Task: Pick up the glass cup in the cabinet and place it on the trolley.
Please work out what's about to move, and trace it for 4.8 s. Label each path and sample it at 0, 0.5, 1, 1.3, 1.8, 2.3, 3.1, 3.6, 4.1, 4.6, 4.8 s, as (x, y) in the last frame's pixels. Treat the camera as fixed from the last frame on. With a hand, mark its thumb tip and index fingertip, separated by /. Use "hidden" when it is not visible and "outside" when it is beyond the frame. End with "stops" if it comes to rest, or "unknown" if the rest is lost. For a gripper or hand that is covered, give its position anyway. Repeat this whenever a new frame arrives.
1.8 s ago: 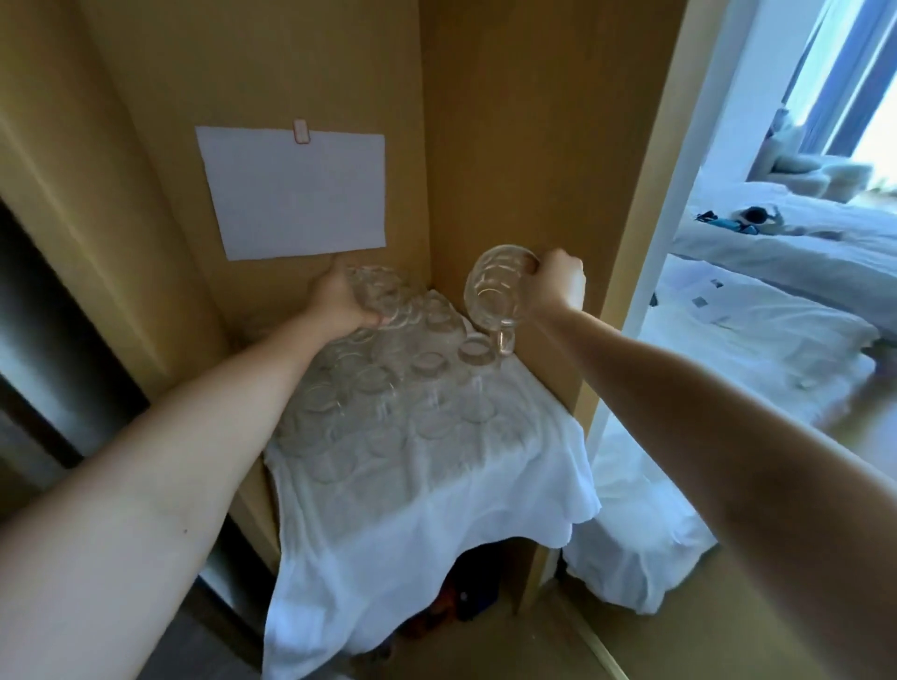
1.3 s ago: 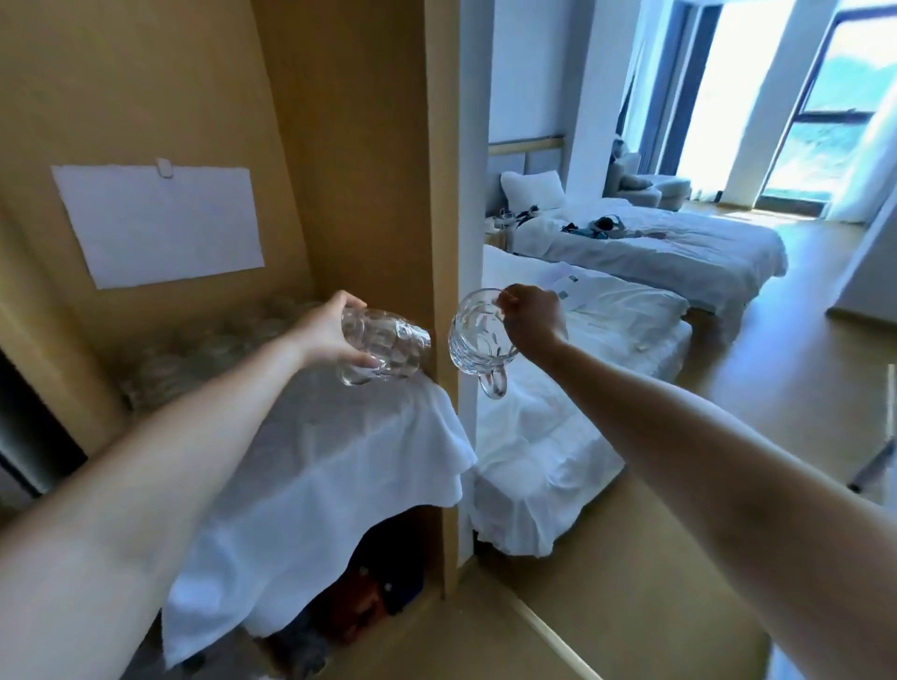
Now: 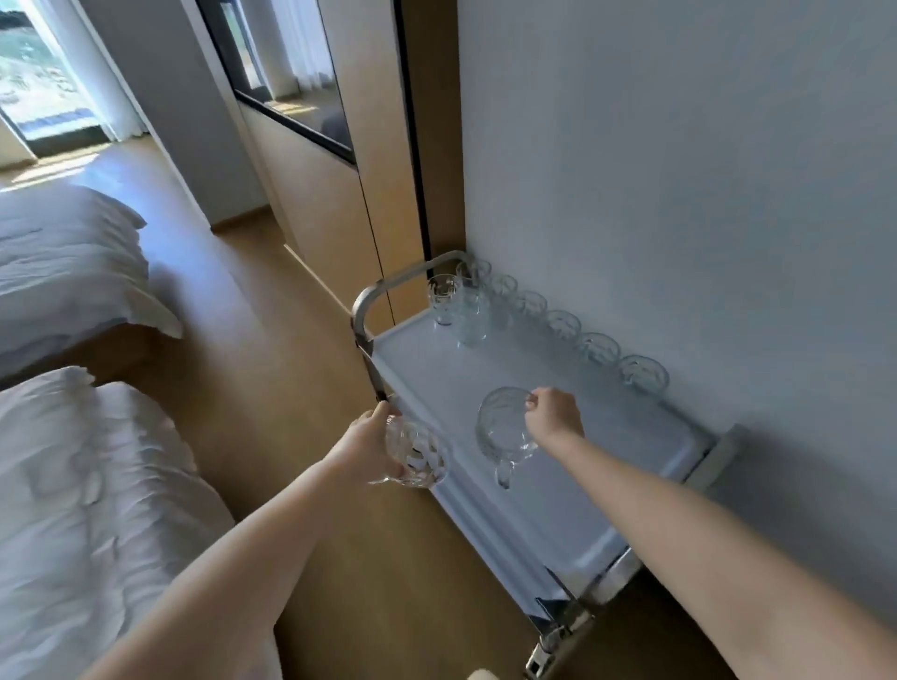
dimpled glass mug: (506, 426) (485, 357) (506, 347) (506, 347) (500, 352) (499, 340) (495, 330) stops
dimpled glass mug: (413, 451) (434, 363) (443, 330) (432, 327) (410, 326) (403, 327) (425, 310) (416, 306) (437, 319) (491, 352) (508, 355)
left hand: (406, 472)/(398, 412) (422, 386)/(432, 350) (436, 358)/(455, 336) (423, 347)/(449, 332) (406, 344)/(449, 338) (414, 347)/(427, 358) (424, 350)/(430, 344) (415, 344)/(427, 343) (434, 351)/(446, 358) (489, 396)/(503, 401) (511, 404)/(545, 395)
right hand: (538, 407)/(534, 414) (504, 352)/(508, 352) (522, 352)/(532, 354) (514, 351)/(532, 357) (483, 360)/(503, 367) (489, 349)/(485, 357) (476, 337)/(484, 347) (492, 342)/(491, 336) (500, 356)/(506, 327) (529, 425)/(545, 406) (520, 436)/(536, 415)

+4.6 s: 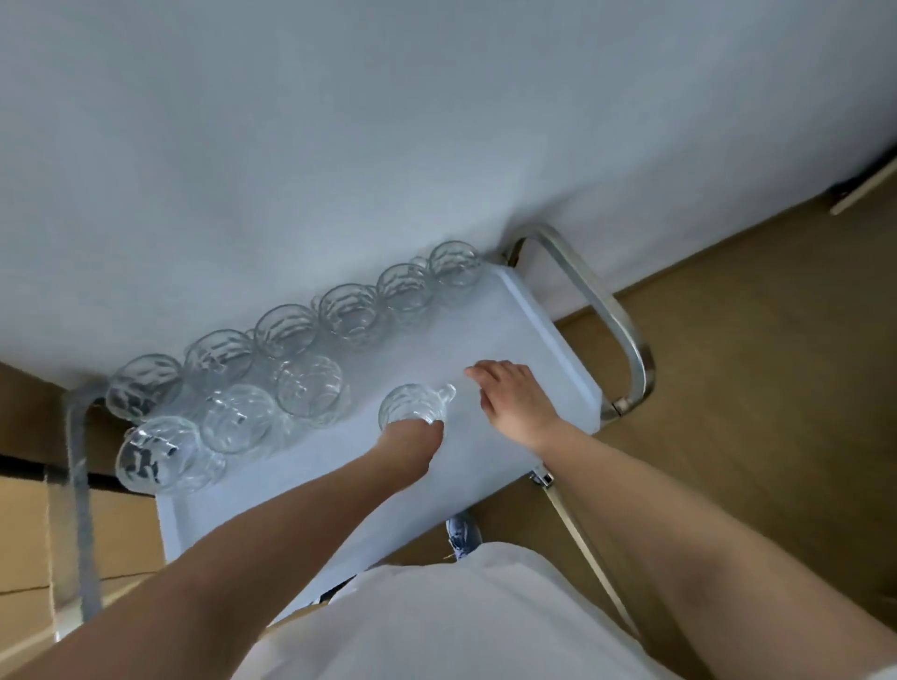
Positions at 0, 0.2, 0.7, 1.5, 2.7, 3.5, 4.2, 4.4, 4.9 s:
dimpled glass mug: (412, 409) (420, 387) (421, 388) (406, 362) (380, 364) (355, 371) stops
left hand: (428, 437)/(429, 422) (442, 412)/(444, 368) (416, 423)/(416, 396) (312, 410)/(306, 405) (306, 418)/(305, 404) (630, 458)/(653, 407) outside outside outside
right hand: (489, 400)/(472, 374) (501, 415)/(484, 387) (412, 418)/(412, 399) (427, 382)/(398, 376) (407, 398)/(377, 374) (685, 471)/(697, 416) outside outside unknown

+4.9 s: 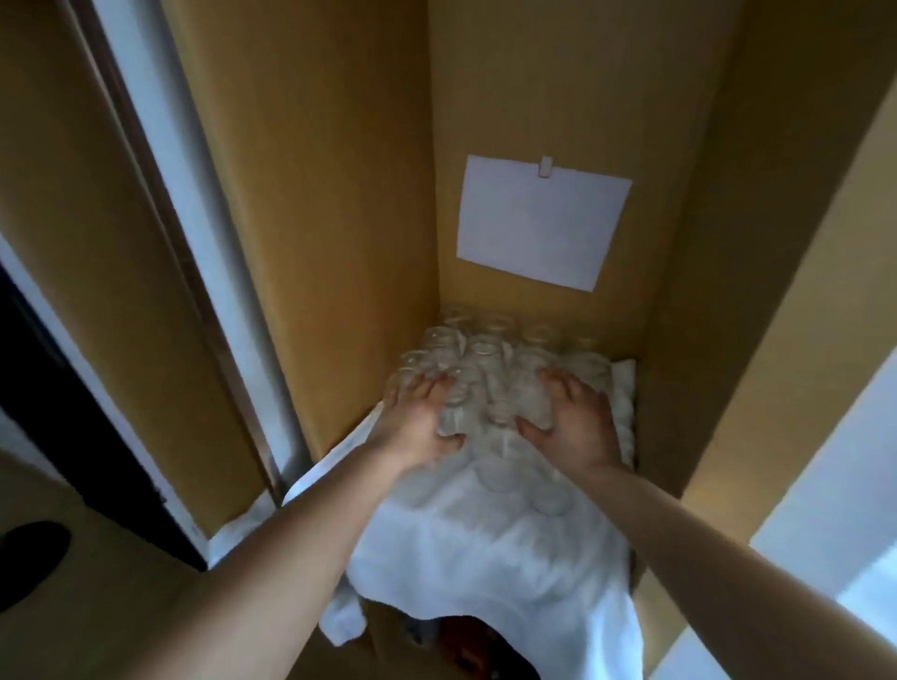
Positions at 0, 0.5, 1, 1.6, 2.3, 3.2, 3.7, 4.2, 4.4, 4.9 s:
tall clear glass: (499, 446) (502, 445) (507, 449) (454, 492) (460, 497) outside hidden hidden hidden hidden
tall clear glass: (555, 474) (553, 465) (552, 467) (536, 546) (538, 559) hidden hidden hidden hidden hidden
left hand: (466, 433)/(454, 370) (515, 456)/(542, 397) (505, 487)/(532, 435) (464, 536)/(469, 474) (480, 500)/(451, 462) outside unknown
right hand: (513, 417)/(537, 373) (539, 468)/(569, 420) (532, 487)/(573, 437) (504, 543)/(584, 510) (507, 546)/(588, 542) unknown

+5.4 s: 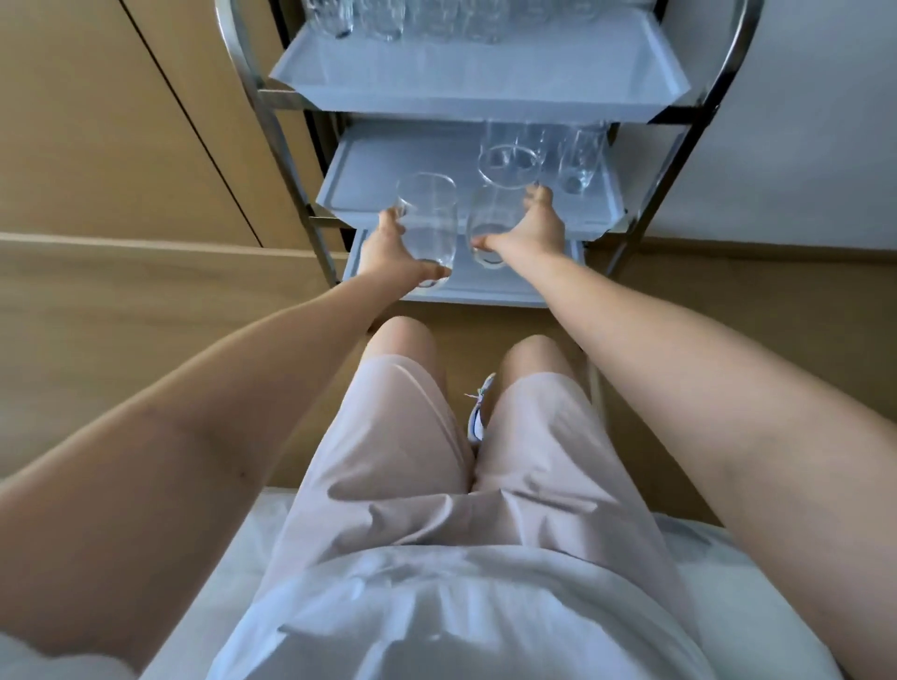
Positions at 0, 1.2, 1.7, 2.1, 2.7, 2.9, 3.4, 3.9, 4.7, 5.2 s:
tall clear glass: (426, 227) (425, 137) (423, 130) (420, 130) (421, 131) (421, 132) (426, 133) (426, 133) (426, 133) hidden
tall clear glass: (503, 203) (469, 155) (455, 136) (451, 132) (451, 129) (451, 130) (456, 137) (456, 137) (456, 137) hidden
left hand: (452, 266)/(404, 215) (444, 189)/(413, 162) (444, 164)/(414, 150) (444, 154)/(412, 140) (440, 157)/(405, 135) (440, 157)/(404, 135) (442, 160)/(403, 143) (429, 211)/(399, 180) (454, 190)/(455, 124) (497, 93)/(502, 55)
right hand: (471, 235)/(527, 188) (466, 187)/(498, 168) (451, 160)/(485, 146) (447, 158)/(485, 144) (448, 154)/(486, 143) (448, 154)/(486, 143) (449, 158)/(486, 149) (454, 196)/(473, 190) (479, 202)/(497, 151) (553, 75)/(559, 43)

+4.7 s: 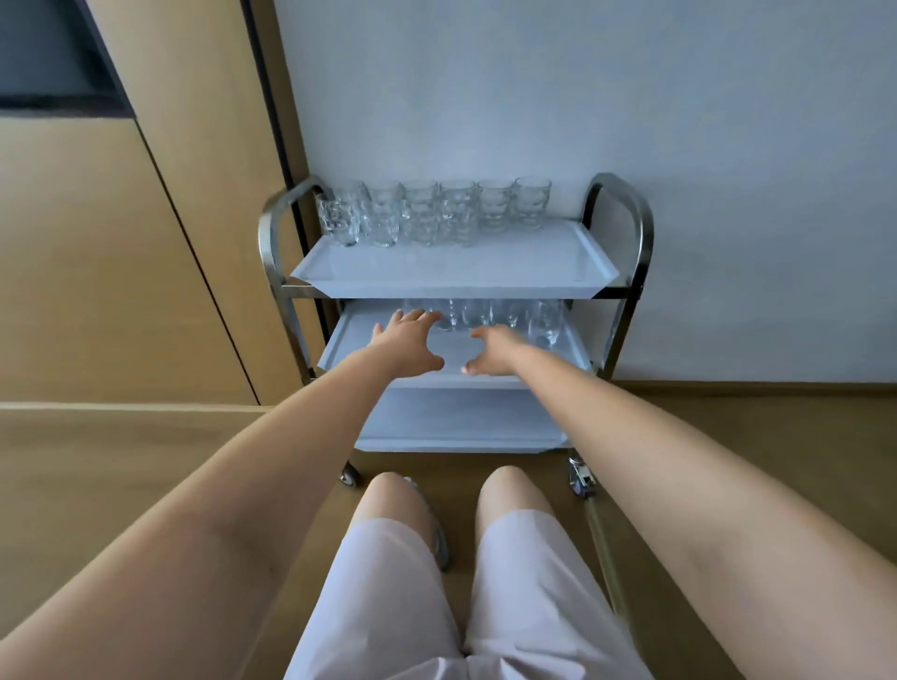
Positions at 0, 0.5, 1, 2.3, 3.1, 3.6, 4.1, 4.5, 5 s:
tall clear glass: hidden hidden hidden hidden hidden hidden outside (786, 243) (532, 263)
tall clear glass: hidden hidden hidden hidden hidden hidden outside (626, 220) (523, 246)
left hand: (440, 359)/(439, 310) (470, 284)/(472, 259) (717, 124)/(727, 110) unknown
right hand: (462, 367)/(474, 327) (512, 271)/(514, 250) (782, 131)/(790, 109) unknown

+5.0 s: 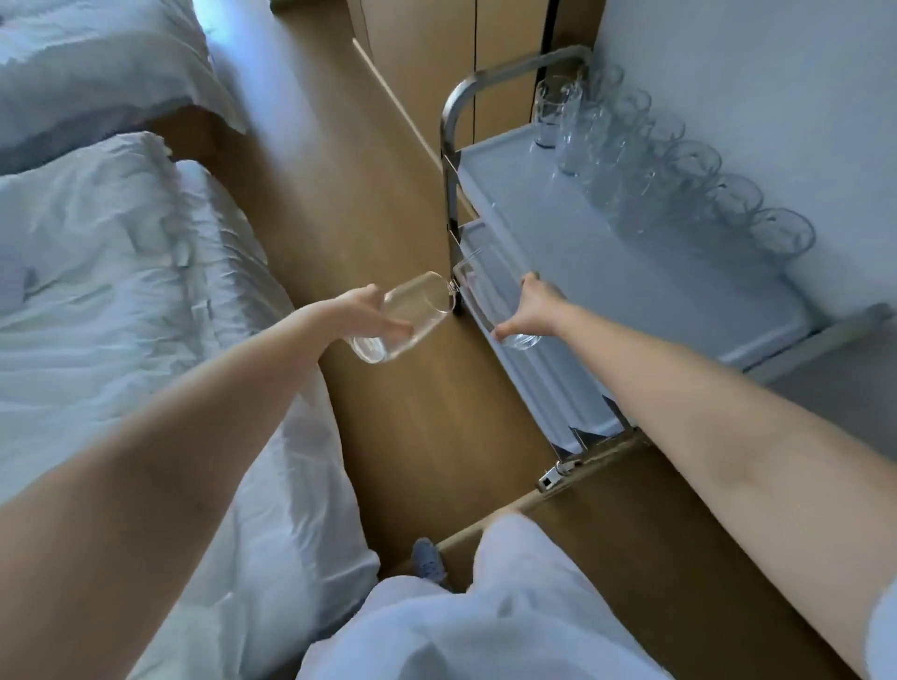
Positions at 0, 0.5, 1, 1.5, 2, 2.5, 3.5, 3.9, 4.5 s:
tall clear glass: (404, 317) (485, 172) (519, 147) (483, 210) (380, 278) (376, 266) (500, 232) (521, 215) (534, 204)
tall clear glass: (500, 297) (571, 188) (582, 184) (505, 250) (399, 316) (398, 303) (525, 258) (541, 239) (555, 226)
left hand: (414, 333)/(386, 309) (484, 201)/(474, 173) (511, 167)/(513, 136) (456, 232)/(488, 209) (367, 303)/(396, 272) (365, 291)/(389, 258) (493, 258)/(500, 225) (514, 242)/(520, 212) (531, 223)/(533, 193)
right hand: (489, 333)/(529, 282) (547, 204)/(605, 183) (549, 189)/(607, 199) (465, 248)/(508, 272) (378, 314)/(408, 334) (376, 301)/(413, 319) (500, 258)/(534, 270) (516, 240)/(548, 253) (533, 224)/(562, 238)

